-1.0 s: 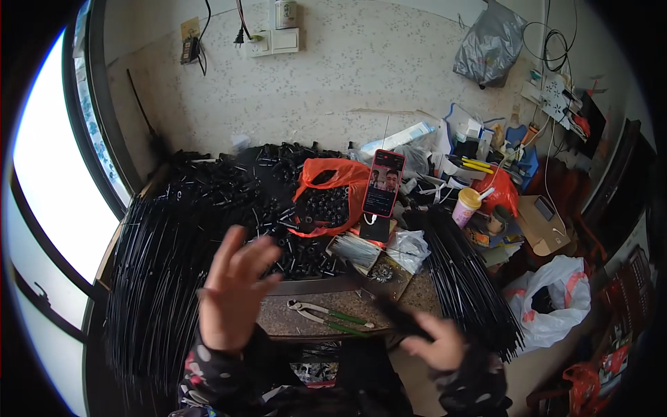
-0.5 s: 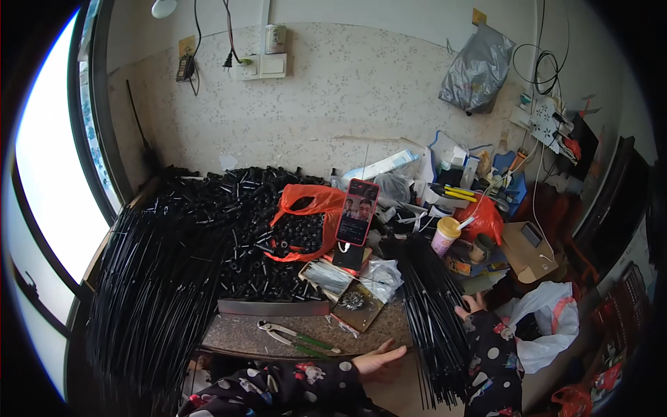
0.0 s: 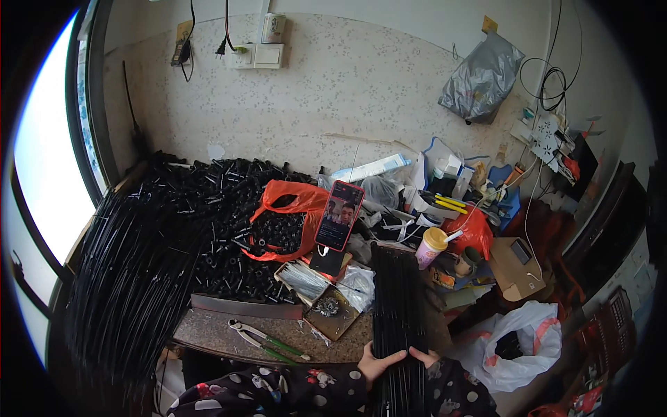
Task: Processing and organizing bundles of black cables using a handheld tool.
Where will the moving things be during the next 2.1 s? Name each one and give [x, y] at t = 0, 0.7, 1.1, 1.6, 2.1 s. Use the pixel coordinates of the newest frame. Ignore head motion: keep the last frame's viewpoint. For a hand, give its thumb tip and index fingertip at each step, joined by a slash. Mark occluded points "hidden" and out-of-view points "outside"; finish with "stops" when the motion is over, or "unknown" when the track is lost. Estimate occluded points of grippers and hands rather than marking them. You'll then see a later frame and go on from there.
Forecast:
large bundle of black rods: [399, 328] [509, 189] [517, 250] [614, 341] [452, 411]
left hand: [403, 351]/[379, 343] [458, 312]/[456, 253] [484, 297]/[488, 223] [569, 383]/[596, 323] outside/[446, 399]
right hand: [409, 348]/[406, 348] [471, 298]/[484, 264] [525, 277]/[535, 243] [610, 369]/[632, 316] outside/[479, 411]

